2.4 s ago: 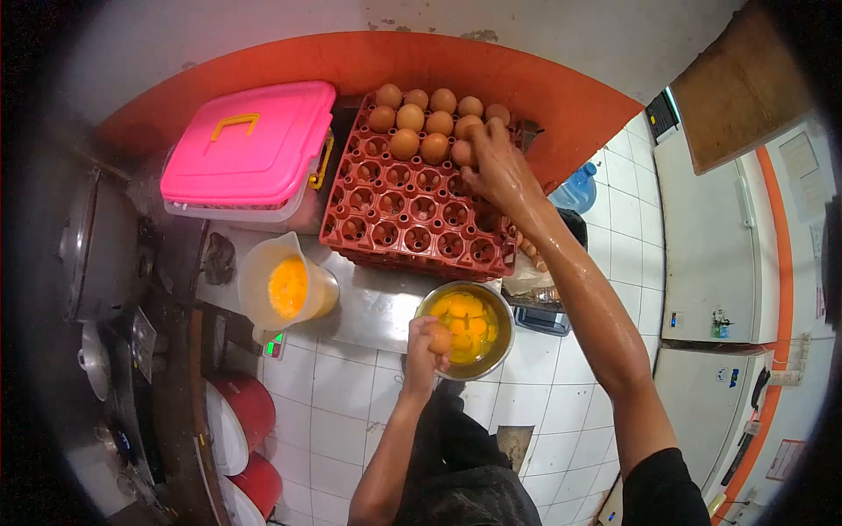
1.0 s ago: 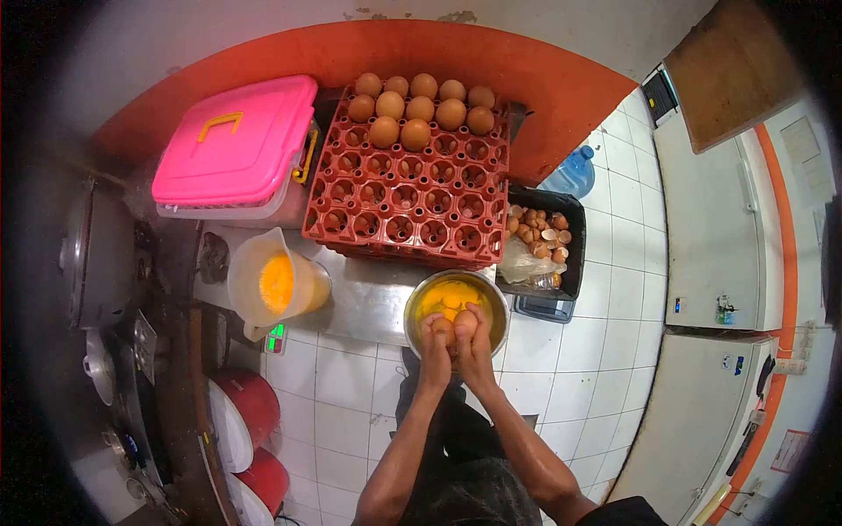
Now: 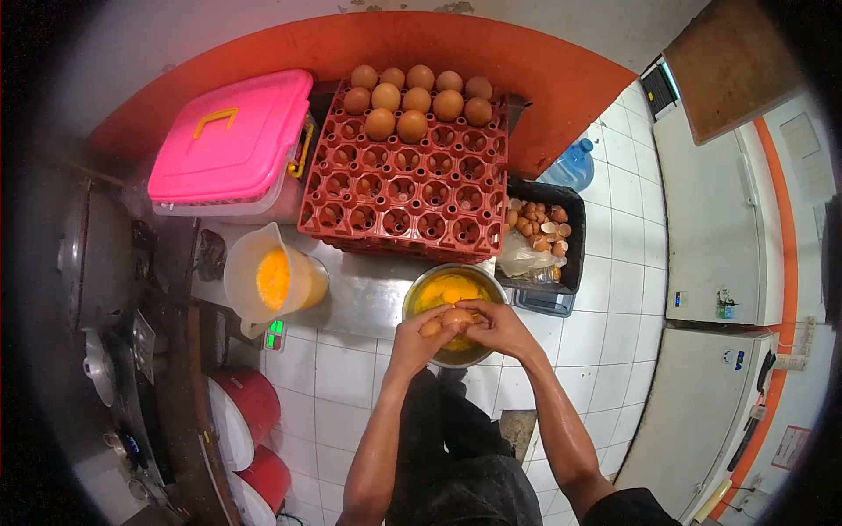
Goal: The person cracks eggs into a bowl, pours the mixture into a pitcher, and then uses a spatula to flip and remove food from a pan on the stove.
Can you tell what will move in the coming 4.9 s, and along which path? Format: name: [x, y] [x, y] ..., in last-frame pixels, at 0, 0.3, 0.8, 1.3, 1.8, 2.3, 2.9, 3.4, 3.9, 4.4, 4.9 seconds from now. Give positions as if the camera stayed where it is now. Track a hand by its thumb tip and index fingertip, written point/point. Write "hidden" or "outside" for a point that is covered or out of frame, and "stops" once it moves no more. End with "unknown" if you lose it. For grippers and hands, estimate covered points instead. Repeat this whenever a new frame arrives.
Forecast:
brown egg: [430, 326] [434, 327] [433, 326] [449, 319] [389, 340] [407, 349] [415, 339] [443, 330] [438, 327] [428, 336] [430, 334]
brown egg: [457, 318] [455, 319] [455, 315] [490, 294] hidden hidden hidden hidden hidden hidden hidden
brown egg: [412, 125] [412, 125] [412, 125] [412, 125] [412, 125] [410, 126] [566, 249] [468, 331] [464, 321] [452, 326] [453, 327]
left hand: [454, 328]/[444, 308] [455, 327]/[445, 305] [441, 320]/[443, 301] [482, 323]/[470, 287] [399, 334]/[400, 328] [402, 344]/[409, 332] [411, 334]/[417, 321] [440, 326]/[444, 313] [436, 324]/[438, 312] [452, 338]/[445, 315] [452, 334]/[440, 316]
right hand: [461, 325]/[459, 300] [460, 324]/[457, 297] [463, 319]/[458, 289] [496, 306]/[495, 275] [564, 162]/[569, 139] [416, 133]/[397, 108] [572, 248]/[576, 229] [467, 329]/[471, 317] [466, 322]/[474, 301] [465, 327]/[459, 310] [459, 327]/[455, 300]

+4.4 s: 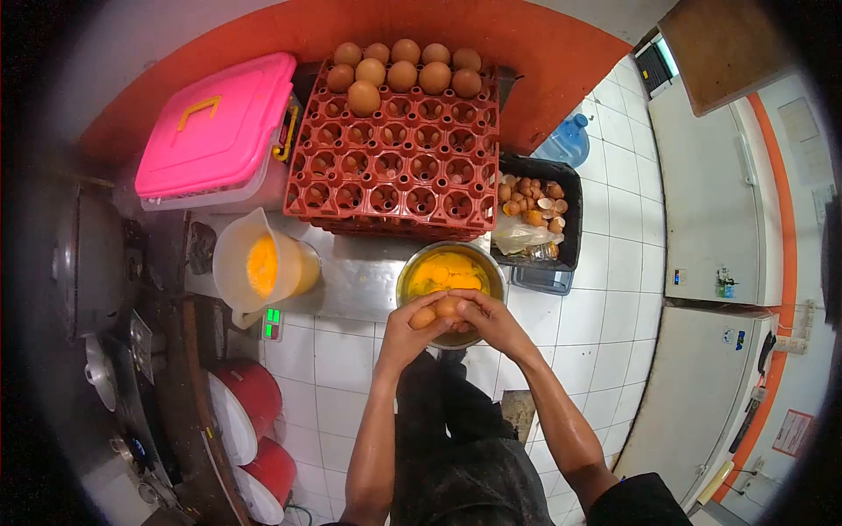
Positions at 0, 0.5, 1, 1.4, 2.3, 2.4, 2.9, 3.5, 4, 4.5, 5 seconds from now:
brown egg: [422, 317] [425, 314] [427, 314] [427, 306] [412, 304] [413, 304] [481, 290] [414, 322] [443, 301] [441, 299] [427, 312]
brown egg: [363, 99] [363, 99] [363, 99] [363, 99] [363, 99] [363, 99] [363, 99] [369, 93] [473, 296] [471, 290] [455, 304]
left hand: [447, 318]/[440, 294] [447, 314]/[435, 296] [445, 314]/[432, 298] [444, 307]/[436, 287] [428, 306]/[428, 282] [426, 305]/[428, 281] [511, 285]/[498, 262] [409, 318]/[407, 306] [443, 294]/[438, 285] [444, 291]/[442, 286] [451, 310]/[443, 292]
right hand: [461, 306]/[455, 289] [455, 306]/[450, 279] [456, 302]/[451, 277] [457, 301]/[450, 273] [461, 305]/[446, 280] [465, 304]/[447, 282] [578, 214]/[590, 173] [366, 98]/[367, 73] [475, 281]/[481, 262] [467, 285]/[477, 262] [465, 307]/[460, 287]

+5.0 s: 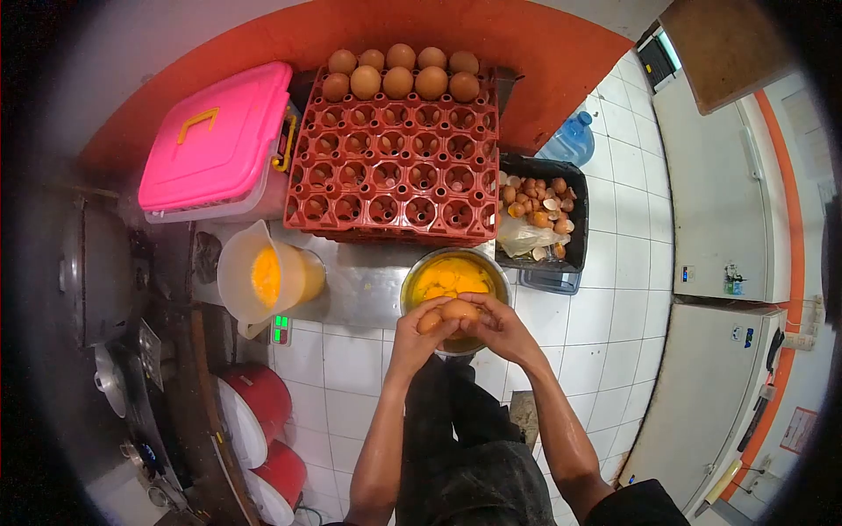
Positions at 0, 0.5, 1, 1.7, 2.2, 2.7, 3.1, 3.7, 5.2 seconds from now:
brown egg: [430, 321] [434, 325] [437, 316] [481, 309] [505, 221] [503, 220] [530, 238] [460, 298] hidden
left hand: [455, 318]/[447, 300] [456, 324]/[445, 299] [449, 309]/[449, 282] [476, 293]/[473, 278] [453, 284]/[465, 277] [446, 304]/[461, 294] [470, 298]/[475, 287] [459, 307]/[449, 278] [538, 255]/[526, 232]
right hand: [469, 314]/[464, 294] [466, 321]/[459, 295] [464, 309]/[456, 279] [481, 320]/[475, 284] [511, 209]/[515, 209] [509, 207]/[507, 210] [531, 233]/[534, 218] [472, 304]/[465, 274] [582, 240]/[580, 230]

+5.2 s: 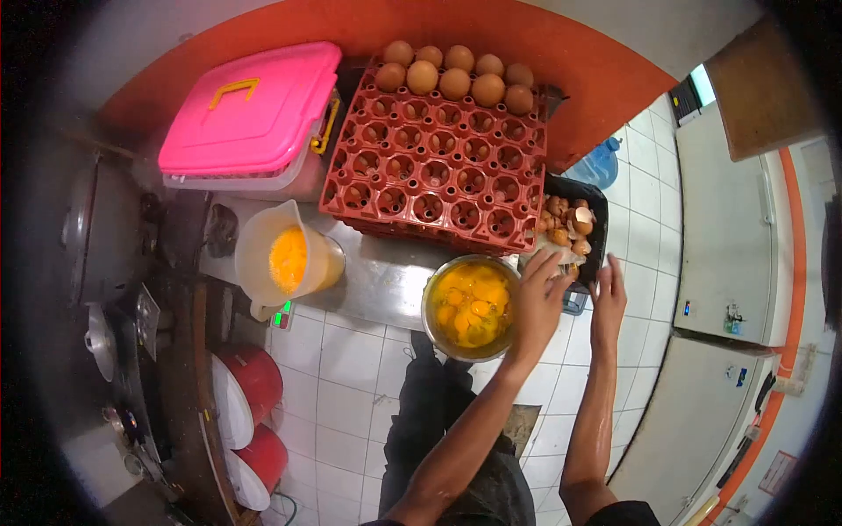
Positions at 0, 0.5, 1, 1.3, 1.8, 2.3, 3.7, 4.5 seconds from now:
steel mixing bowl: [472, 308] [476, 309] [571, 334] [685, 308] [716, 246] [718, 246] [459, 292] [459, 292]
translucent plastic pitcher: [287, 258] [286, 257] [370, 338] [577, 329] [645, 266] [634, 273] [242, 323] hidden
left hand: [568, 272]/[559, 249] [287, 309]/[274, 289] [351, 388]/[342, 368] [532, 378]/[530, 357] [609, 307]/[603, 290] [594, 309]/[588, 284] [266, 351]/[251, 325] unknown
right hand: [609, 263]/[605, 253] [514, 329]/[520, 297] [602, 374]/[612, 334] [708, 353]/[715, 314] [730, 298]/[744, 254] [719, 303]/[745, 268] [468, 349]/[473, 334] unknown

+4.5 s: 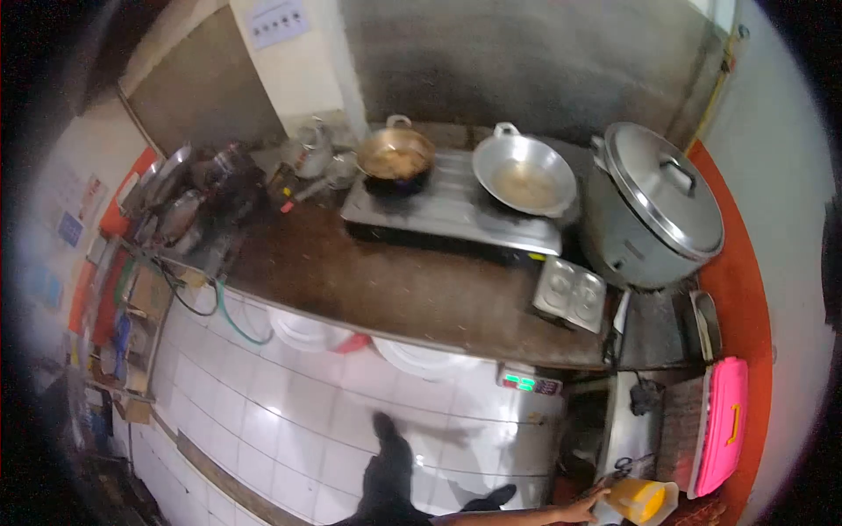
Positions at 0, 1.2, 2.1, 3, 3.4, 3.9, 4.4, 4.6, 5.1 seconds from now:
slotted metal spatula: [324, 181] [324, 181] [320, 161] [385, 163] [381, 159] [383, 161] [373, 164] [372, 163] [362, 157]

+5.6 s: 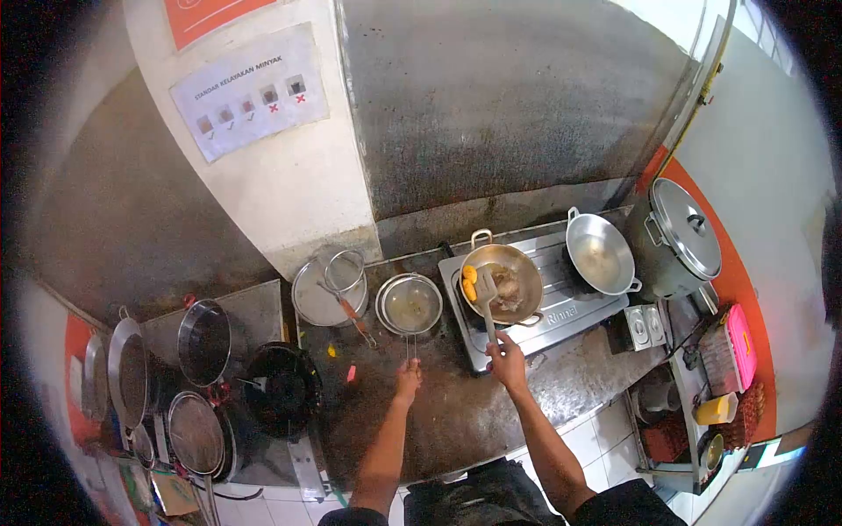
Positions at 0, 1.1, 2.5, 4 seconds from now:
slotted metal spatula: [487, 304] [513, 304] [486, 290] [456, 309]
golden fried nugget: [470, 274] [405, 292] [405, 292] [384, 300]
golden fried nugget: [470, 291] [412, 312] [412, 312] [398, 301]
golden fried nugget: hidden [489, 286] [436, 290] [409, 301]
left hand: [417, 353]/[420, 356] [402, 421]/[405, 418] outside/[368, 523] [407, 349]/[413, 352]
right hand: [490, 341]/[496, 328] [520, 329]/[521, 326] [498, 326]/[500, 313] [477, 357]/[478, 338]

